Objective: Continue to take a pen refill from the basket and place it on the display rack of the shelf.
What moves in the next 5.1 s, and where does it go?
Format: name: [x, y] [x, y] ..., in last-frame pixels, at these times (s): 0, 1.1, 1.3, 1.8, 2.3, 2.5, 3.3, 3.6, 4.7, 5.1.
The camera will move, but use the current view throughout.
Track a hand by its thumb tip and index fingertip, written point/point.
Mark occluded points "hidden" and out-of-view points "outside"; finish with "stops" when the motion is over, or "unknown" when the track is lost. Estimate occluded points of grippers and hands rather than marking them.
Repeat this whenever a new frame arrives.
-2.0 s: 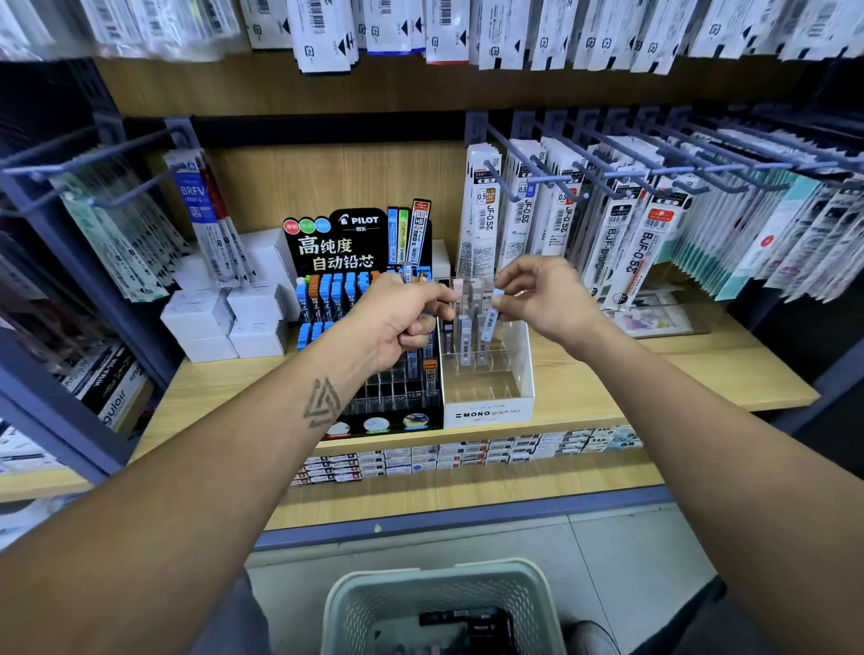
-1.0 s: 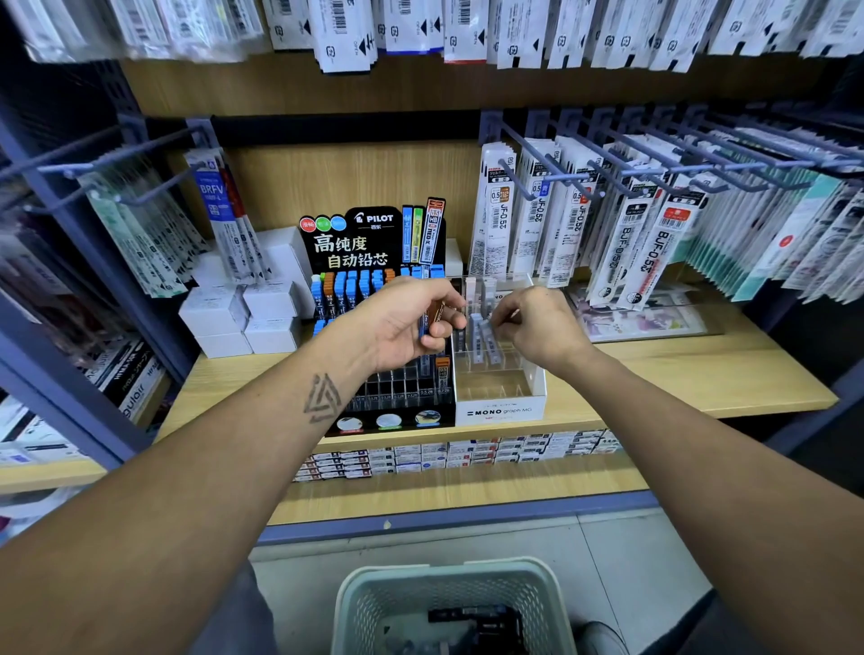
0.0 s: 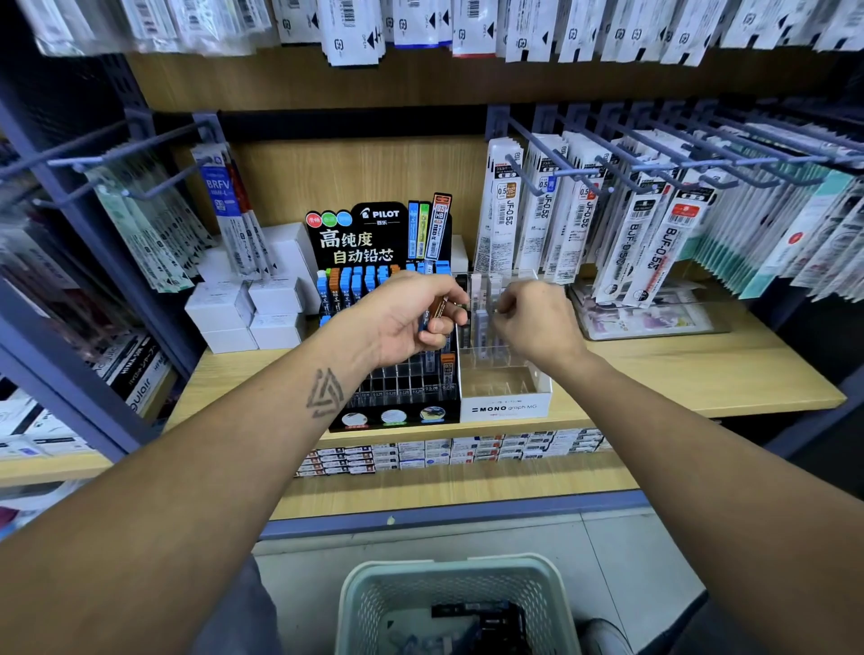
orange-capped lead refill case: [437, 311] [446, 324] [439, 324] [436, 290] [397, 277] [396, 272] [409, 311] [411, 332] hidden hidden
blue-capped lead refill case: hidden [437, 313] [433, 297] [387, 297] [346, 297] [328, 298] [340, 296] [345, 296] [399, 289] [401, 323]
left hand: [462, 305]/[464, 306] [450, 308]/[468, 315] [443, 307]/[458, 312] [431, 280]/[430, 291] [354, 282]/[358, 282] [328, 282]/[341, 281] [332, 280]/[348, 280] [337, 282]/[354, 282] [369, 285]/[372, 286] [378, 284]/[373, 277]
right hand: [500, 313]/[497, 315] [483, 285]/[486, 298] [449, 296]/[450, 296] [431, 295]/[435, 282] [419, 280]/[419, 265] [410, 267]/[412, 254] [395, 296]/[392, 293] [394, 308]/[395, 306] [407, 298]/[407, 290] [377, 308]/[381, 286]

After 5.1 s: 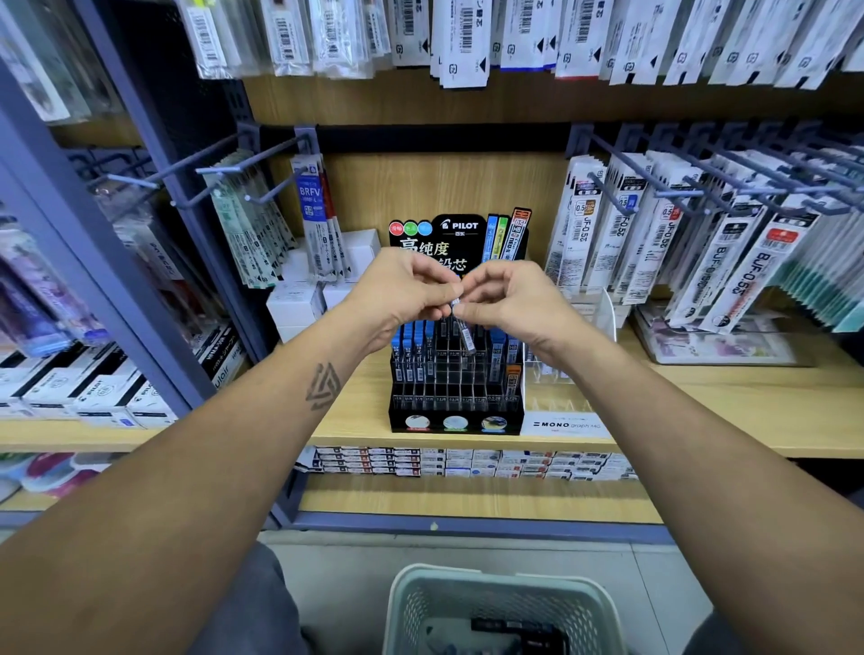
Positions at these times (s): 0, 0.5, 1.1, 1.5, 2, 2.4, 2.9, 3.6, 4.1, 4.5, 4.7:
blue-capped lead refill case: [464, 332] [434, 336] [423, 348] [433, 357] [425, 345] stops
left hand: [457, 293]/[452, 285] [406, 303]/[412, 298] [405, 308]/[416, 306] [408, 321]/[427, 329] [476, 637]/[478, 648] outside outside outside outside outside [499, 654]/[487, 645]
right hand: [454, 316]/[458, 295] [437, 312]/[429, 303] [428, 333]/[428, 326] [445, 336]/[440, 340] outside/[531, 649] outside outside outside/[487, 650] outside/[501, 647] outside outside

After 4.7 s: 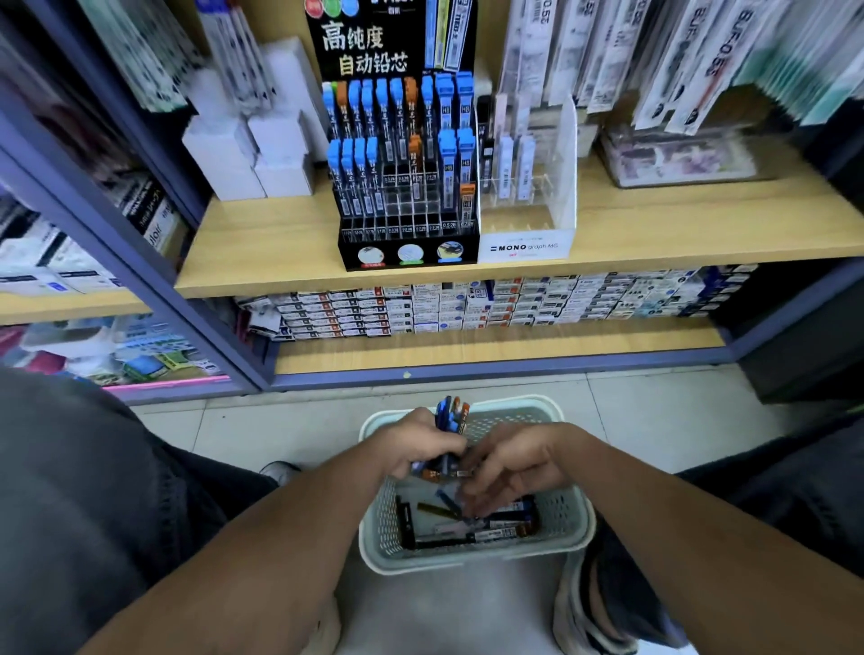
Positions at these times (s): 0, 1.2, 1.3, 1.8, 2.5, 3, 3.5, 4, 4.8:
bunch of lead refill cases: [448, 432] [348, 83] [348, 81] [330, 50] [328, 56] [340, 62] [340, 68] [351, 86] [337, 107]
orange-capped lead refill case: hidden [428, 107] [431, 112] [411, 117] [412, 132] [413, 138] [414, 163] hidden hidden
orange-capped lead refill case: hidden hidden hidden hidden hidden hidden [371, 44] [392, 74] [416, 155]
left hand: [464, 450]/[453, 446] [396, 122]/[386, 114] [397, 118]/[390, 108] [378, 85]/[366, 78] [379, 88]/[367, 82] [389, 99]/[376, 90] [391, 105]/[380, 98] [404, 129]/[394, 112] [383, 114]/[362, 112]
right hand: [473, 491]/[459, 485] [432, 134]/[410, 67] [429, 136]/[402, 69] [417, 90]/[406, 65] [415, 123]/[410, 108] [416, 120]/[410, 113] [408, 144]/[408, 140] [399, 62]/[391, 71] [416, 117]/[409, 109]

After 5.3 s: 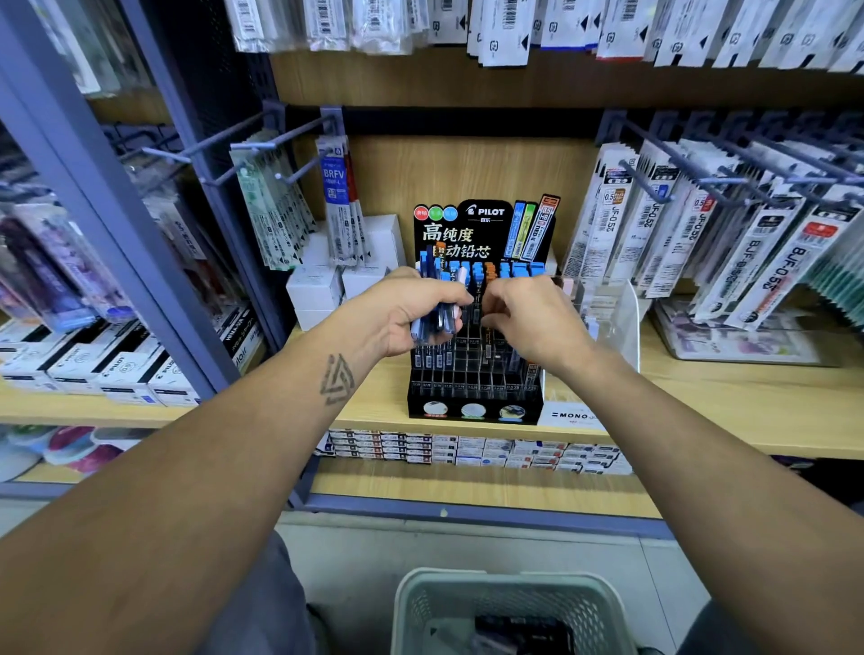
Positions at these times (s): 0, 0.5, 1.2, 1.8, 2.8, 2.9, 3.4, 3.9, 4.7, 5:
bunch of lead refill cases: [437, 303] [457, 318] [425, 304] [430, 299] [444, 303] [444, 302] [471, 290] [524, 282] [517, 287] [516, 288]
orange-capped lead refill case: [440, 259] [482, 283] [499, 300] [491, 321] hidden hidden hidden hidden hidden hidden
pale pink lead refill case: [460, 288] [489, 316] [449, 293] [452, 292] [483, 303] [488, 299] [557, 250] [603, 275] [573, 295] [573, 298]
left hand: [471, 303]/[455, 291] [493, 340]/[486, 320] [458, 311]/[444, 299] [462, 306]/[448, 291] [486, 305]/[486, 308] [484, 307]/[484, 309] [512, 294]/[497, 292] [561, 283]/[549, 279] [553, 291]/[548, 291] [552, 292]/[546, 292]
right hand: [483, 315]/[486, 312] [497, 256]/[487, 263] [517, 281]/[516, 273] [494, 305]/[490, 297] [502, 287]/[501, 272] [506, 284]/[505, 267] [558, 260]/[552, 257] [626, 264]/[624, 253] [572, 274]/[567, 264] [568, 278]/[564, 274]

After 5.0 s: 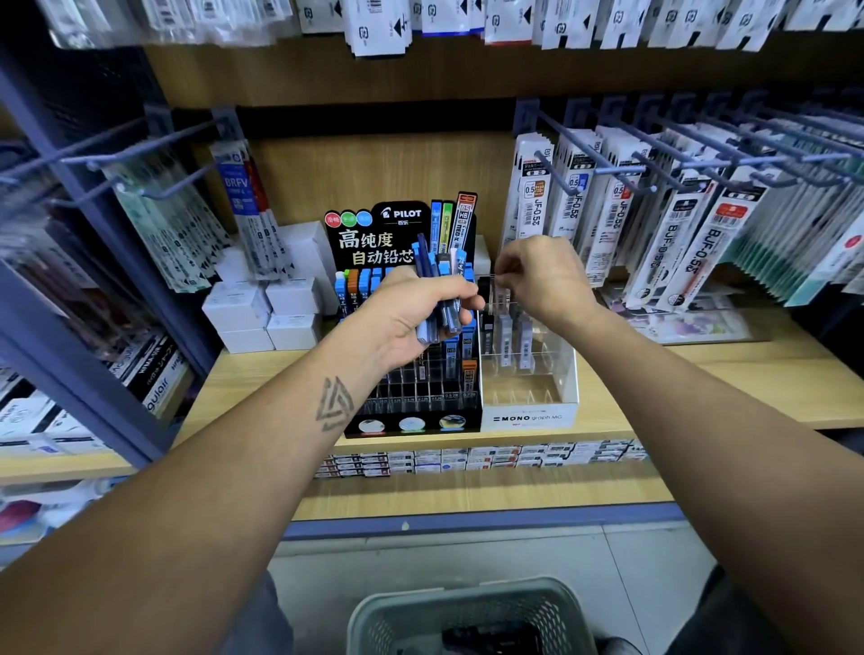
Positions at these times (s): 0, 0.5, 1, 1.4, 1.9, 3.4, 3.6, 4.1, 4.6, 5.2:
bunch of lead refill cases: [437, 293] [443, 306] [432, 306] [366, 291] [335, 287] [327, 288] [340, 300] [373, 302] [366, 304] [323, 282]
blue-capped lead refill case: hidden [468, 283] [468, 294] [447, 302] [398, 309] [375, 350] hidden hidden hidden [377, 352]
blue-capped lead refill case: hidden hidden hidden hidden hidden hidden [377, 278] [391, 315] [411, 288] [396, 305]
pale pink lead refill case: hidden hidden [452, 270] [380, 261] [349, 257] [342, 264] [361, 274] [374, 278] [386, 281] [340, 263]
left hand: [474, 295]/[470, 294] [483, 313]/[470, 302] [472, 296]/[472, 298] [401, 285]/[395, 284] [371, 283]/[362, 283] [368, 287]/[356, 289] [390, 295]/[378, 295] [416, 267]/[410, 297] [401, 294]/[402, 294] [357, 276]/[350, 278]
right hand: [498, 277]/[493, 273] [495, 264]/[491, 264] [482, 274]/[483, 268] [466, 281]/[468, 273] [410, 282]/[412, 278] [382, 325]/[373, 327] [387, 279]/[382, 280] [398, 330]/[391, 270] [414, 286]/[409, 256] [398, 284]/[394, 282]

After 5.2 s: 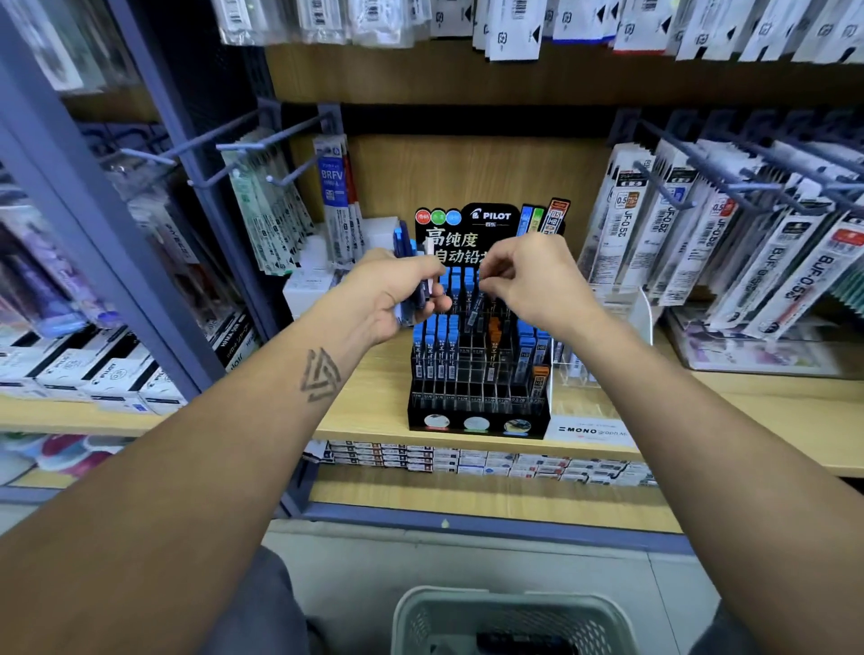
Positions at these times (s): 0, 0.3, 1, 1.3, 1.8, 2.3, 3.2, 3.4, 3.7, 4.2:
bunch of lead refill cases: [412, 277] [419, 284] [425, 285] [435, 304] [441, 300] [478, 292] [504, 300] [504, 299] [504, 304] [492, 316]
pale pink lead refill case: [429, 259] [436, 261] [443, 262] [465, 296] [481, 291] [592, 256] [575, 303] [583, 304] [580, 311] hidden
left hand: [444, 274]/[437, 275] [447, 278]/[440, 280] [454, 284]/[447, 283] [475, 302]/[472, 301] [475, 308]/[478, 301] [521, 289]/[509, 288] [548, 295]/[541, 296] [546, 296]/[537, 297] [546, 303]/[541, 305] [538, 326]/[537, 321]
right hand: [480, 285]/[477, 282] [482, 289]/[467, 289] [482, 303]/[468, 310] [482, 274]/[477, 268] [497, 283]/[494, 266] [598, 258]/[606, 252] [588, 291]/[574, 282] [593, 294]/[571, 281] [596, 302]/[579, 307] [524, 293]/[519, 286]

